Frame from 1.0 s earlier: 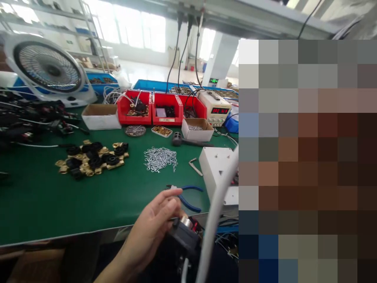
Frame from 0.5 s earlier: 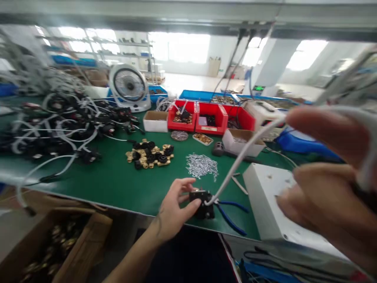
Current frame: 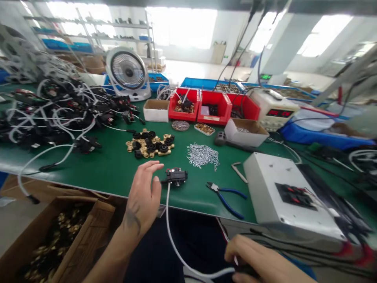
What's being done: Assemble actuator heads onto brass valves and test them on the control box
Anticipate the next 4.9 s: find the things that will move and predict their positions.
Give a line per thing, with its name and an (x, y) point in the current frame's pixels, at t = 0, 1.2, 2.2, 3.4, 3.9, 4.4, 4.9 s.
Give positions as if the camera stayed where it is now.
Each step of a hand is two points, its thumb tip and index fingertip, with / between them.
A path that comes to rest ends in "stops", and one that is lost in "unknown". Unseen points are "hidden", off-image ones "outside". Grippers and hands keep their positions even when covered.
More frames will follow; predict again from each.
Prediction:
black actuator head with white cable: (176, 176) (176, 176) (175, 178) (217, 217) (213, 214) (217, 214) (215, 225)
white test lead with black connector: hidden (275, 258) (237, 242) hidden hidden hidden hidden
left hand: (165, 183)/(170, 171) (245, 245)/(251, 243) (187, 179)/(179, 169) (224, 244)/(220, 193) (218, 241)/(213, 191) (219, 239)/(219, 191) (210, 216)/(217, 209)
right hand: (234, 269)/(226, 266) (277, 253)/(267, 248) (242, 273)/outside (269, 161)/(270, 167) (272, 165)/(272, 165) (217, 245)/(220, 191) (214, 257)/(220, 199)

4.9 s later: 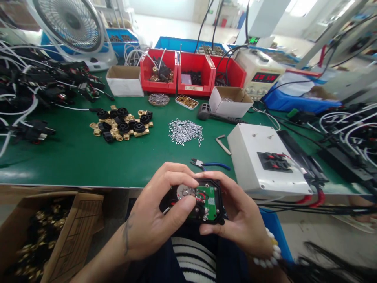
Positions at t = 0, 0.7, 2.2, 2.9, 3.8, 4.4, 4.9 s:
black actuator head with white cable: (198, 202) (193, 205) (183, 207) (178, 210) (166, 208) (170, 205) (164, 200)
left hand: (191, 195)/(198, 187) (188, 189)/(192, 196) (173, 211)/(176, 213) (174, 203)/(177, 214) (160, 207)/(165, 211) (161, 205)/(175, 201) (157, 198)/(172, 199)
right hand: (196, 235)/(202, 175) (191, 239)/(195, 178) (186, 224)/(186, 186) (184, 226)/(179, 187) (176, 238)/(180, 179) (178, 236)/(185, 177) (178, 231)/(185, 172)

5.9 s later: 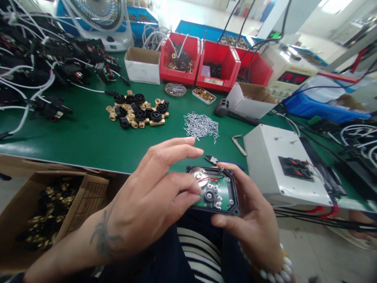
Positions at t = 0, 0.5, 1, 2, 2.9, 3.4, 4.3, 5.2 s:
black actuator head with white cable: (212, 190) (208, 189) (187, 162) (202, 158) (192, 151) (195, 152) hidden (222, 162)
brass valve with black collar: (124, 123) (124, 123) (126, 122) (242, 196) (223, 191) (218, 203) (213, 200) (226, 193)
left hand: (191, 187)/(196, 191) (194, 190)/(200, 199) (135, 125)/(129, 118) (235, 201)/(245, 181) (191, 153)/(191, 137) (182, 145)/(191, 128) unknown
right hand: (208, 218)/(221, 164) (198, 206)/(213, 162) (191, 167)/(200, 150) (236, 206)/(222, 175) (230, 202)/(218, 180) (223, 225)/(219, 189) (225, 206)/(214, 187) (261, 177)/(232, 160)

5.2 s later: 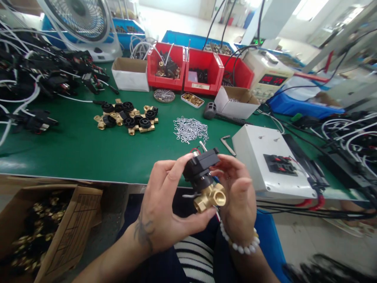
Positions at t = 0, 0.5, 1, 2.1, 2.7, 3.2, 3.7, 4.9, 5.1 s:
black actuator head with white cable: (201, 164) (177, 158) (178, 159) (181, 168) (182, 159) (182, 160) (182, 160) (184, 161) (187, 166)
brass valve with black collar: (208, 193) (184, 174) (184, 176) (190, 192) (188, 176) (187, 178) (185, 178) (186, 181) (191, 185)
blue-handled cutting pliers: (213, 168) (213, 168) (213, 168) hidden (210, 169) (312, 140) (291, 143) (212, 168) (213, 169)
small metal retaining pin: hidden (205, 139) (200, 137) (185, 173) (190, 162) (188, 163) (187, 163) (188, 166) (194, 170)
left hand: (209, 203)/(194, 155) (186, 178)/(175, 154) (186, 180)/(174, 153) (191, 194)/(182, 158) (191, 180)/(181, 151) (188, 183)/(182, 152) (187, 182)/(182, 151) (188, 186)/(186, 153) (192, 189)/(190, 157)
right hand: (240, 175)/(216, 161) (204, 139)/(206, 137) (202, 141)/(197, 139) (191, 172)/(188, 177) (207, 185)/(212, 166) (259, 159)/(257, 147) (235, 153)/(234, 144) (207, 171)/(213, 163) (199, 167)/(197, 169)

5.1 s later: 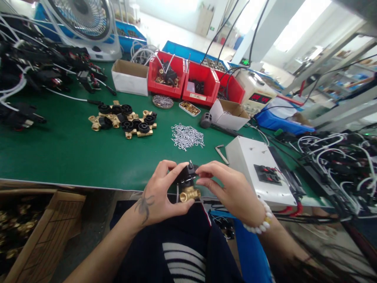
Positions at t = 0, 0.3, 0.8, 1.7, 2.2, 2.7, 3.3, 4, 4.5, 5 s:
dark grey mallet: (205, 120) (205, 120) (205, 120) (206, 163) (281, 126) (227, 153) (341, 117) (302, 127) (204, 174) (289, 147)
right hand: (198, 176)/(196, 177) (194, 175)/(195, 178) (210, 130)/(212, 125) (233, 183)/(248, 204) (266, 164)/(258, 191) (246, 178)/(252, 202) (288, 167)/(269, 194) (263, 173)/(262, 199) (224, 197)/(244, 212) (255, 181)/(256, 204)

